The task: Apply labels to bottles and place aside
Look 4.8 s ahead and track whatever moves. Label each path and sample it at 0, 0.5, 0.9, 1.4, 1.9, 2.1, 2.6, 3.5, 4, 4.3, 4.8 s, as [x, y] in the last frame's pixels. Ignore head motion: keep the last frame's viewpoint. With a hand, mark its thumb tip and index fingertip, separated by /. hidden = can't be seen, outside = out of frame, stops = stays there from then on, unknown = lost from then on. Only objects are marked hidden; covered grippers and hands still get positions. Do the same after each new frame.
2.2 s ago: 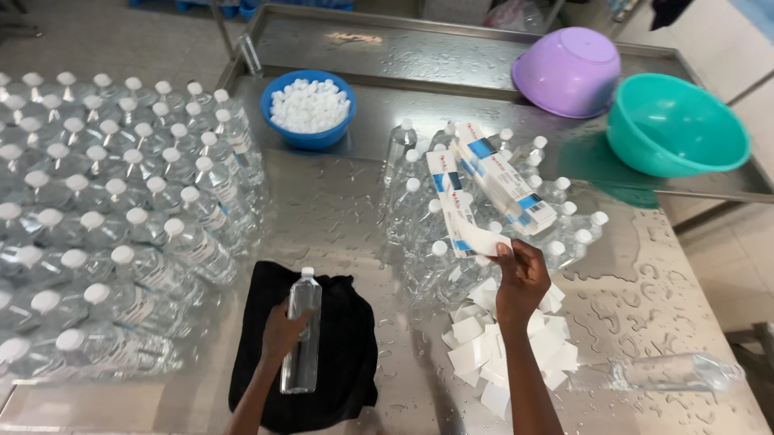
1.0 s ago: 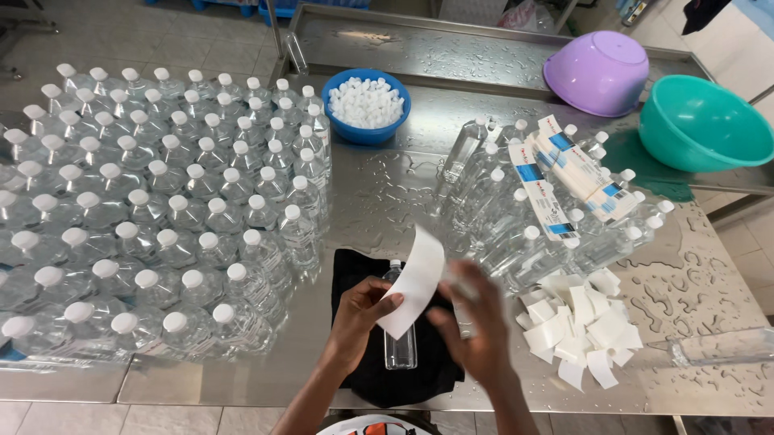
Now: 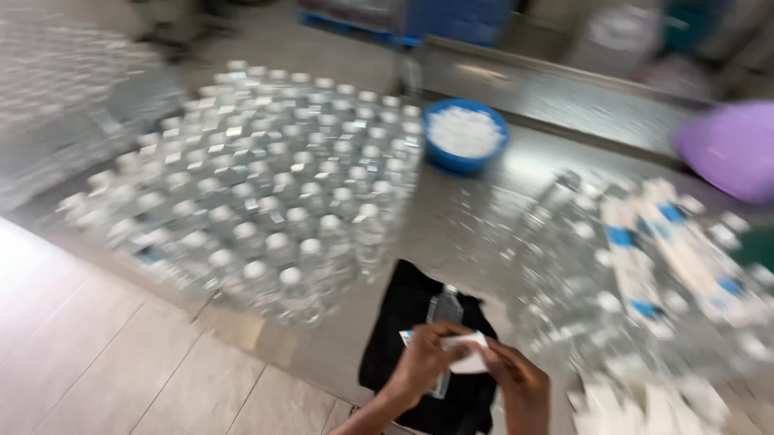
blue and white bottle label: [462, 350] [446, 353] [473, 357] [497, 366] [479, 381] [469, 388] outside outside [560, 426] [574, 433] [542, 420]
white backing paper strip: hidden hidden hidden [525, 365] [517, 382] [513, 385] [616, 434] hidden hidden hidden hidden
left hand: [474, 346]/[473, 336] [470, 351]/[469, 341] [488, 358]/[486, 350] [495, 371]/[492, 368] [463, 373]/[455, 372] [460, 382]/[453, 382] outside/[459, 428] outside/[524, 431] [558, 418]/[534, 411] [561, 420]/[551, 410] [537, 391]/[536, 382]
right hand: [484, 353]/[481, 348] [481, 340]/[472, 344] [509, 374]/[506, 362] [552, 374]/[542, 373] [548, 394]/[513, 357] [506, 389]/[496, 380] [606, 432]/[607, 434] [616, 425]/[612, 423] [678, 434]/outside [599, 431]/[589, 402] [544, 409]/[541, 411]

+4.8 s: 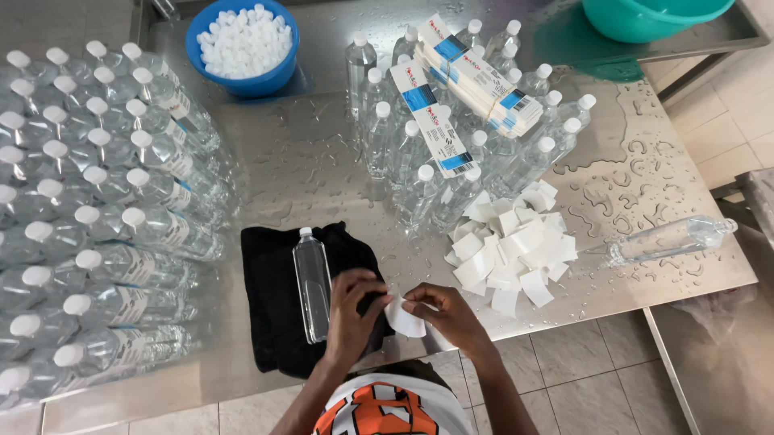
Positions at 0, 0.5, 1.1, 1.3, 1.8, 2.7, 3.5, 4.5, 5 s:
clear water bottle with white cap: [313, 286] [313, 286] [313, 286] [313, 286] [313, 286] [313, 286] [313, 286] [323, 290] [307, 257]
blue and white bottle label: [405, 317] [396, 334] [528, 335] [573, 317] [493, 257] [317, 295] [318, 260] [325, 263] [318, 249]
white backing paper strip: hidden hidden [461, 247] [496, 252] hidden hidden hidden hidden hidden
left hand: [390, 297]/[386, 289] [387, 312]/[393, 306] [446, 229]/[445, 229] [506, 223]/[498, 215] [482, 300]/[481, 272] [287, 306]/[310, 299] [287, 264]/[297, 265] [301, 268]/[300, 268] [286, 242]/[289, 225]
right hand: [404, 306]/[404, 307] [395, 317]/[390, 316] [555, 322]/[551, 316] [607, 315]/[595, 316] [502, 278]/[501, 268] [343, 285]/[343, 284] [346, 246]/[347, 255] [342, 251]/[351, 255] [344, 230]/[340, 227]

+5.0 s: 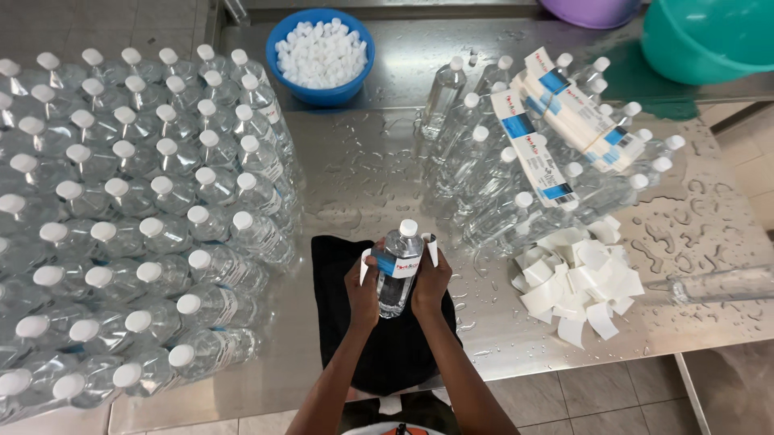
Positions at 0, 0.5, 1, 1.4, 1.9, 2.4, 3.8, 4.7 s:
clear water bottle with white cap: [398, 271] [400, 286] [402, 294] [398, 291] [398, 292] [404, 297] [401, 295] [283, 287]
blue and white bottle label: [399, 262] [390, 287] [389, 299] [386, 299] [387, 301] [393, 306] [391, 297] [284, 290]
left hand: [377, 253]/[376, 236] [374, 273]/[388, 263] [393, 318]/[360, 258] [410, 313]/[393, 273] [401, 314]/[365, 288] [402, 324]/[375, 301] [377, 265]/[409, 268] [297, 375]/[304, 358]
right hand: [421, 244]/[417, 242] [423, 256]/[433, 244] [445, 328]/[442, 297] [443, 300]/[429, 269] [428, 274]/[399, 263] [432, 258]/[397, 253] [378, 308]/[407, 272] [266, 312]/[299, 263]

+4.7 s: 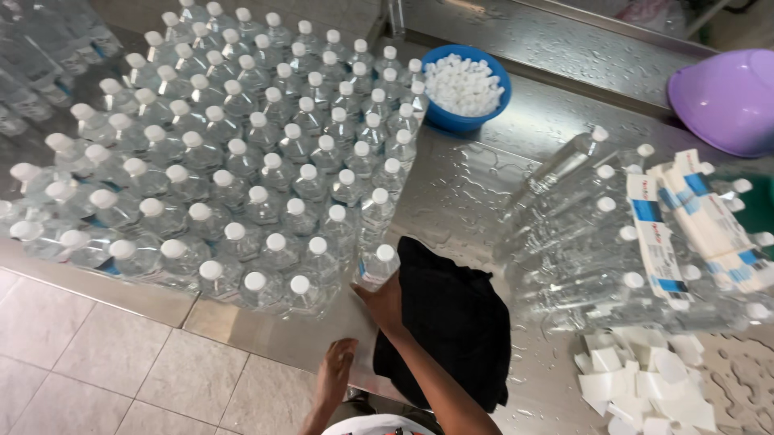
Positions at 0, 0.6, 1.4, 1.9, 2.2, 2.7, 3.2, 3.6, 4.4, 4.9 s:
clear water bottle with white cap: [377, 268] [361, 248] hidden hidden hidden hidden hidden hidden hidden hidden
blue and white bottle label: [371, 272] [359, 254] hidden hidden hidden hidden hidden hidden hidden hidden
clear water bottle with white cap: [574, 294] [574, 294] [574, 294] [555, 284] [502, 286] [445, 308] [449, 321] [467, 325] stops
blue and white bottle label: [654, 236] [654, 236] [654, 236] [654, 236] [652, 225] [663, 241] [669, 260] [581, 320] [553, 330] [559, 371]
left hand: [348, 353]/[358, 341] [344, 346]/[357, 333] [601, 310]/[578, 258] [591, 299]/[558, 258] [523, 301]/[493, 261] [460, 288]/[443, 288] [471, 300]/[436, 270] [554, 337]/[559, 293] [505, 341]/[504, 330] [554, 355]/[551, 353]
right hand: [350, 285]/[391, 255] [348, 266]/[376, 250] [611, 429]/[608, 419] [642, 286]/[664, 261] [640, 283]/[651, 261] [660, 286]/[662, 277] [699, 309]/[703, 297] [599, 344]/[585, 327] [614, 368]/[631, 350] [559, 377]/[565, 354]

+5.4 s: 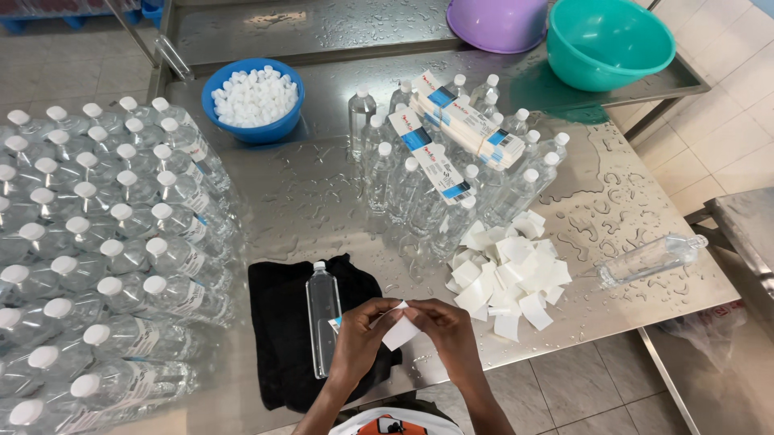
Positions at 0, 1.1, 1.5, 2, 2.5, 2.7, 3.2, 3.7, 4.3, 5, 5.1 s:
blue and white bottle label: [394, 329] [469, 322] [477, 331] [466, 327] [453, 321] [447, 321] [459, 331] [494, 320] [575, 301] [361, 271] [324, 276]
white backing paper strip: hidden [484, 311] [469, 290] [513, 254] hidden hidden hidden hidden hidden hidden hidden
left hand: [399, 312]/[403, 305] [442, 332]/[433, 333] [444, 352]/[435, 350] [438, 334]/[430, 333] [439, 313]/[445, 304] [436, 308]/[436, 294] [446, 320]/[452, 312] [448, 277]/[452, 280] [532, 301]/[529, 290] [349, 308]/[352, 286] [315, 301]/[318, 278]
right hand: [408, 313]/[402, 304] [509, 293]/[474, 289] [496, 302]/[487, 283] [531, 245]/[522, 238] [456, 316]/[449, 308] [448, 323]/[450, 323] [451, 321]/[450, 323] [497, 316]/[492, 315] [586, 310]/[572, 309] [357, 340]/[351, 314] [353, 338]/[346, 343]

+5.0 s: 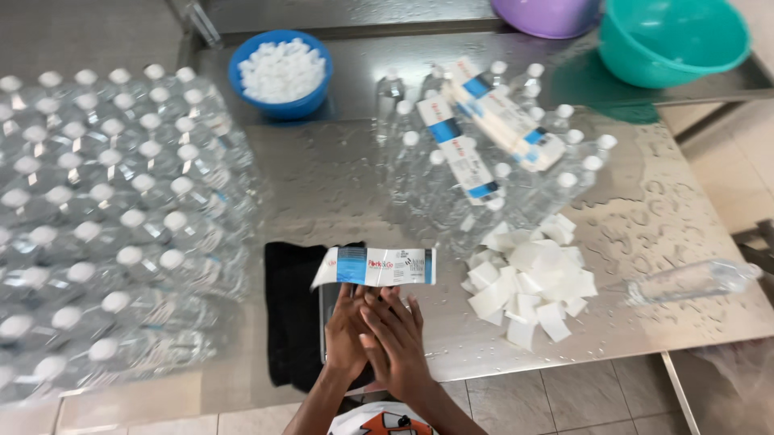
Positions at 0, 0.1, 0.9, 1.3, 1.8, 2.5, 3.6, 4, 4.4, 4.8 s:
clear water bottle with white cap: [329, 308] [329, 308] [329, 308] [329, 308] [329, 308] [338, 309] [327, 281] [325, 278] [322, 279] [328, 282]
blue and white bottle label: [376, 266] [342, 269] [343, 289] [341, 279] [341, 279] [344, 281] [322, 291] [318, 288] [316, 289] [322, 294]
left hand: [360, 300]/[366, 278] [328, 292]/[332, 267] [312, 297]/[316, 286] [316, 278]/[309, 281] [315, 276]/[310, 281] [326, 285]/[322, 283] [312, 284]/[312, 259] [345, 301]/[325, 265] [343, 300]/[321, 266] [344, 303]/[314, 277]
right hand: [366, 336]/[362, 309] [362, 333]/[355, 336] [362, 281]/[365, 283] [362, 270]/[365, 272] [361, 270]/[365, 273] [359, 278]/[363, 277] [359, 265]/[378, 256] [349, 299]/[358, 272] [358, 266]/[342, 246] [353, 254]/[325, 252]

